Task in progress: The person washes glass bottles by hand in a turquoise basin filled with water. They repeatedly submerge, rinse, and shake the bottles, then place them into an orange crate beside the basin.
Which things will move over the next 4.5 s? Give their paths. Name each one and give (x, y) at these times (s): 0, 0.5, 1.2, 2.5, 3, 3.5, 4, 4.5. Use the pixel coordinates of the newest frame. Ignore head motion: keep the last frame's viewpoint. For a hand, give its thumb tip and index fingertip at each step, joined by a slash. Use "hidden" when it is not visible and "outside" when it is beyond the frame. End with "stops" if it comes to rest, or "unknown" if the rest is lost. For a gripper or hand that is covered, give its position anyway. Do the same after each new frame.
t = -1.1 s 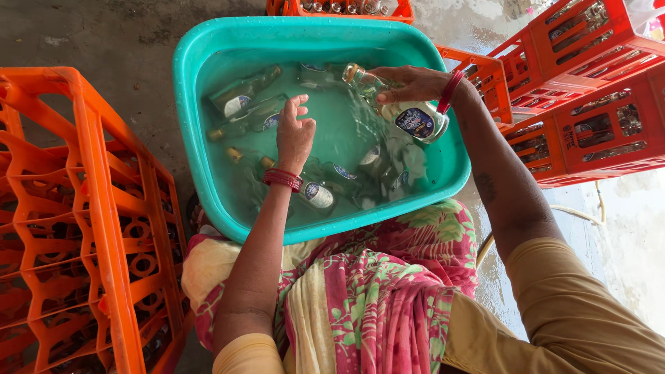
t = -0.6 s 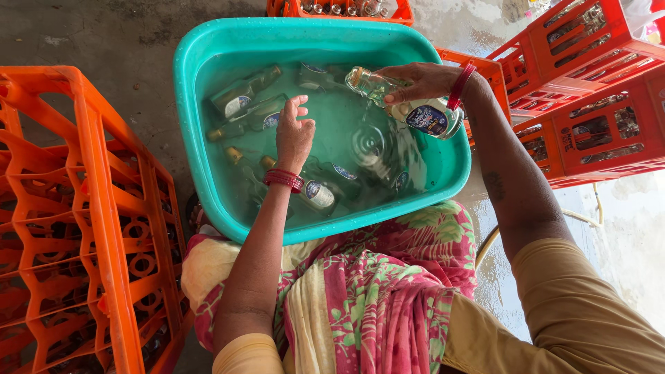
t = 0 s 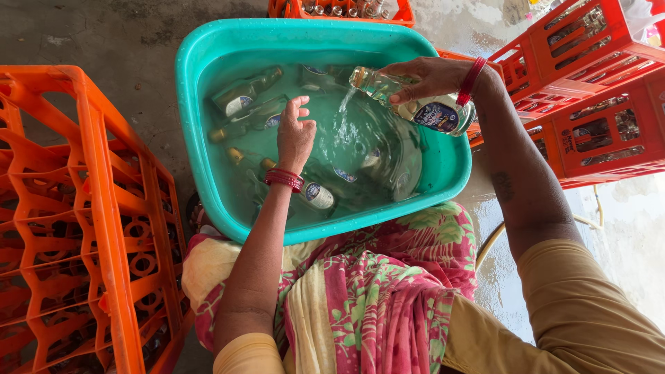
clear glass bottle with dark blue label: (416, 103) (420, 100) (428, 97) (447, 88) (445, 87) (444, 87) (446, 86) (447, 81)
right hand: (394, 102)/(383, 72) (397, 103)/(384, 70) (403, 101)/(388, 69) (415, 95)/(405, 62) stops

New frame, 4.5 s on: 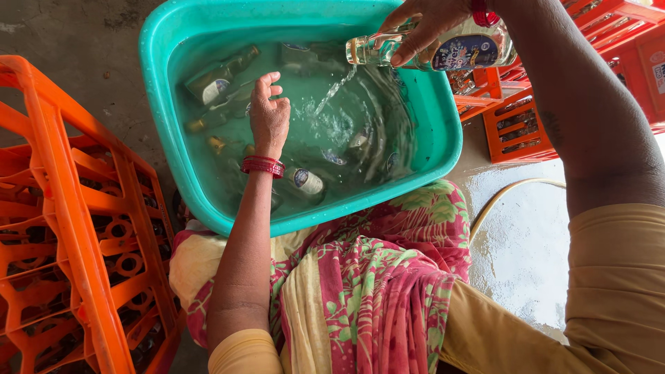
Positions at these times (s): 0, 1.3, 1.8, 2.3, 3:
clear glass bottle with dark blue label: (434, 48) (348, 102) (358, 99) (358, 97) (362, 101)
left hand: (283, 100)/(277, 77) (284, 139)/(277, 125) (290, 141)/(282, 125) stops
right hand: (396, 66)/(386, 28) (339, 113)/(322, 93) (348, 107)/(335, 88) (351, 107)/(340, 86) (353, 110)/(340, 89)

